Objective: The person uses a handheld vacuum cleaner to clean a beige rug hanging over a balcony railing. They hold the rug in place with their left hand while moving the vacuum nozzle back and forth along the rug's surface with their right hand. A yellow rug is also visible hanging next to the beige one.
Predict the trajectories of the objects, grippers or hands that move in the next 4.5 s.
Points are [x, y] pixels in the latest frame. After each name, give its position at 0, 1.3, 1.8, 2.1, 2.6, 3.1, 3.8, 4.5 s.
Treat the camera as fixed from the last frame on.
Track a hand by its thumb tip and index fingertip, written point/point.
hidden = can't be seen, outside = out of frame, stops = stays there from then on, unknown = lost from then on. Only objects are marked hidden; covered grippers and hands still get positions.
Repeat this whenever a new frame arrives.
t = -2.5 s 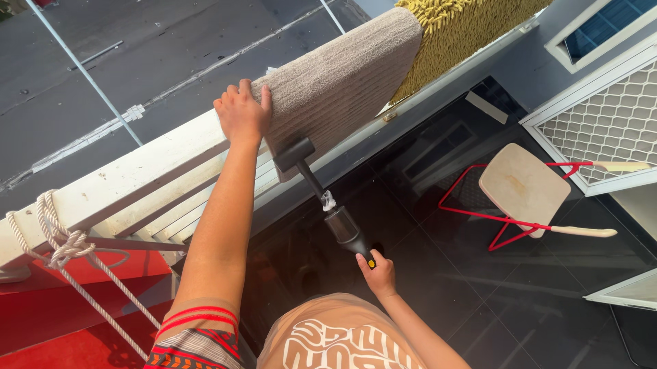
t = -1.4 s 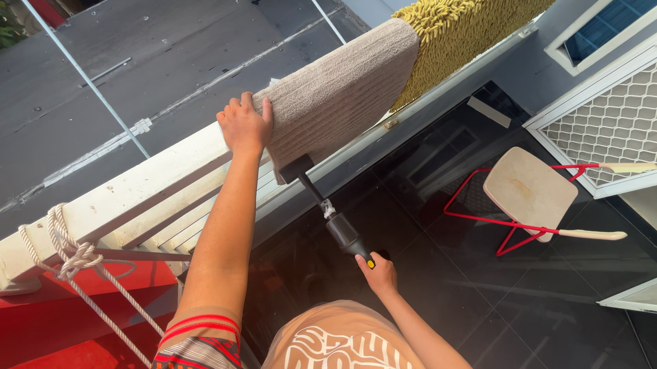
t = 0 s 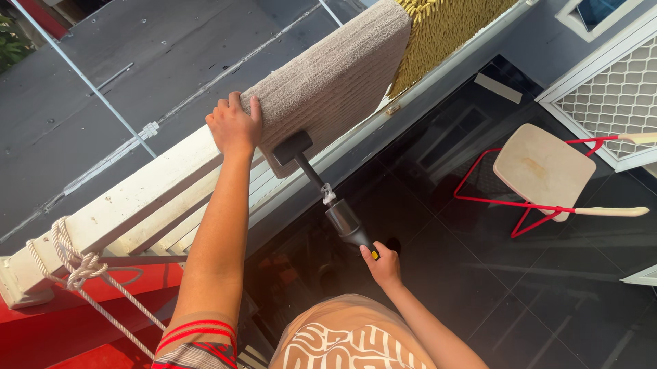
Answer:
black handheld vacuum cleaner: [339, 213] [375, 175] [383, 180] [387, 161] [391, 158] [390, 171] [399, 167] [404, 163]
left hand: [254, 97]/[238, 97] [265, 139]/[232, 119] [277, 135]/[226, 109] [279, 137]/[222, 115] [279, 133]/[221, 113] [281, 128]/[223, 111] [285, 123]/[229, 112] [332, 86]/[287, 61]
right hand: [361, 247]/[372, 249] [403, 198]/[417, 204] [411, 199]/[421, 202] [420, 189]/[424, 190] [424, 186]/[427, 190] [415, 196]/[421, 206] [425, 194]/[432, 204] [431, 190]/[437, 198]

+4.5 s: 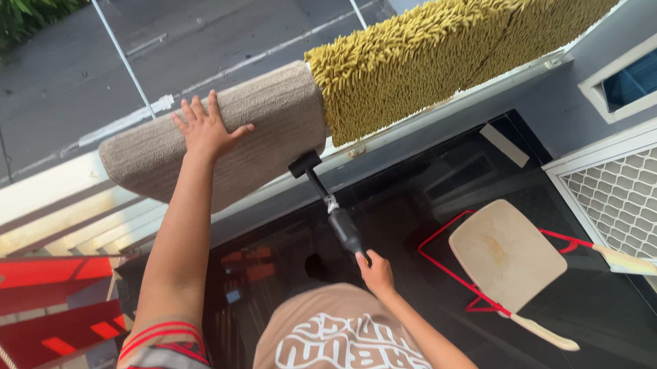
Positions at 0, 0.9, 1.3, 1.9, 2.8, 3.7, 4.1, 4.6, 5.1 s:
black handheld vacuum cleaner: [339, 219] [333, 206] [335, 216] [341, 216] [340, 197] [345, 217] [342, 208] [340, 198] [337, 216]
right hand: [358, 259]/[364, 269] [354, 247]/[360, 253] [352, 250]/[360, 264] [356, 247]/[362, 263] [357, 243]/[361, 249] [355, 240]/[360, 251] [356, 236]/[362, 249] [359, 241]/[361, 251] [350, 241]/[356, 251]

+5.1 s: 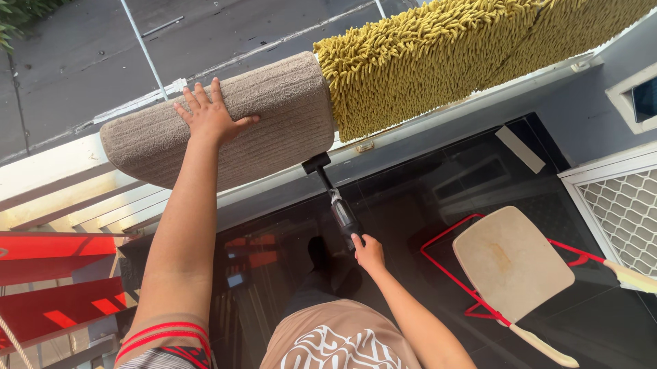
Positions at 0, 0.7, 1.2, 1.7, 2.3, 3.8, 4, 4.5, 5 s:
black handheld vacuum cleaner: [341, 209] [343, 189] [343, 218] [327, 206] [333, 200] [331, 195] [336, 210] [321, 208] [321, 197]
left hand: [259, 123]/[213, 80] [256, 107]/[216, 81] [254, 106]/[217, 83] [254, 105]/[217, 83] [247, 97]/[221, 78] [241, 87]/[229, 73] [242, 88]/[229, 71] [244, 88]/[229, 69] [232, 79]/[232, 70]
right hand: [353, 235]/[358, 246] [357, 237]/[358, 248] [352, 241]/[356, 247] [343, 236]/[346, 251] [354, 255]/[357, 266] [349, 245]/[359, 259] [351, 250]/[357, 263] [331, 233]/[334, 245] [347, 249]/[354, 268]

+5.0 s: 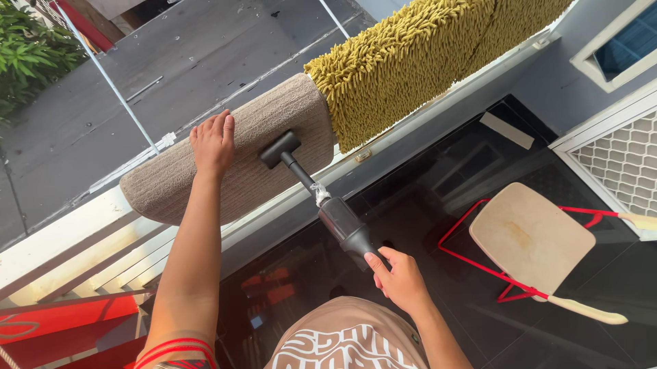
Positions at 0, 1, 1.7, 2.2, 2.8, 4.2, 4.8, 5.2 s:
black handheld vacuum cleaner: [334, 212] [322, 229] [315, 225] [327, 231] [311, 226] [319, 241] [301, 230] [295, 215]
left hand: [230, 120]/[227, 113] [203, 182]/[154, 151] stops
right hand: [367, 255]/[377, 273] [337, 252]/[343, 266] [345, 266]/[356, 282] [340, 251]/[344, 257] [344, 272]/[352, 290] [332, 262]/[338, 277] [329, 269]/[334, 286] [330, 270]/[343, 284]

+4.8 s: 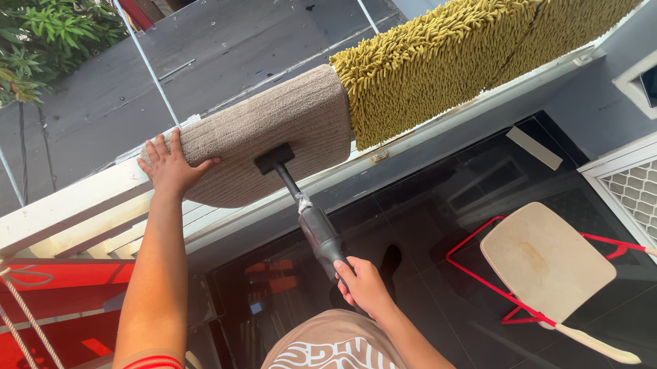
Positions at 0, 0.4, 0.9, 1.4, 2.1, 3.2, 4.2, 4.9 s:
black handheld vacuum cleaner: [312, 220] [308, 204] [322, 229] [312, 225] [302, 211] [303, 230] [322, 243] [294, 229]
left hand: [220, 163]/[176, 130] [219, 162]/[176, 130] [219, 164]/[174, 131] [219, 164]/[176, 131] [208, 149]/[181, 130] [202, 148]/[175, 130] [192, 143]/[174, 128] [193, 142]/[176, 126]
right hand: [336, 263]/[340, 280] [338, 263]/[350, 279] [337, 259]/[344, 274] [326, 250]/[329, 267] [325, 265]/[332, 268] [317, 260]/[319, 276] [328, 267]/[331, 278] [317, 281]/[323, 293]

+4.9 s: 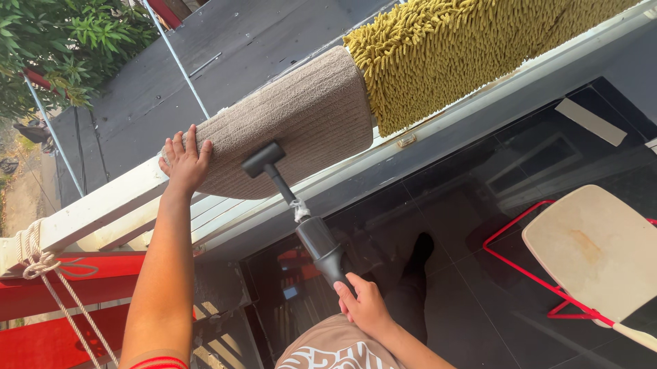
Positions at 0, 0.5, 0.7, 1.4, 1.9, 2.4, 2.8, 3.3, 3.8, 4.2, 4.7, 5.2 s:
black handheld vacuum cleaner: [311, 231] [319, 228] [332, 235] [324, 240] [310, 230] [303, 224] [314, 235] [312, 234] [288, 239] [295, 232] [315, 233] [326, 242]
left hand: [209, 143]/[193, 128] [204, 143]/[193, 126] [204, 143]/[193, 127] [206, 144]/[195, 128] [204, 142]/[193, 126] [198, 144]/[194, 128] [195, 147]/[191, 129] [196, 146]/[192, 128] [191, 142]/[192, 129] [182, 141]/[189, 131] [188, 141]/[190, 128] [191, 142]/[191, 128]
right hand: [336, 286]/[343, 297] [336, 272]/[344, 278] [340, 266]/[345, 276] [329, 268]/[332, 277] [325, 274]/[333, 288] [321, 281]/[328, 278] [326, 275]/[334, 278] [317, 266]/[321, 276] [317, 294]/[323, 291] [317, 277]/[324, 267] [326, 269]/[334, 272] [333, 269]/[338, 278]

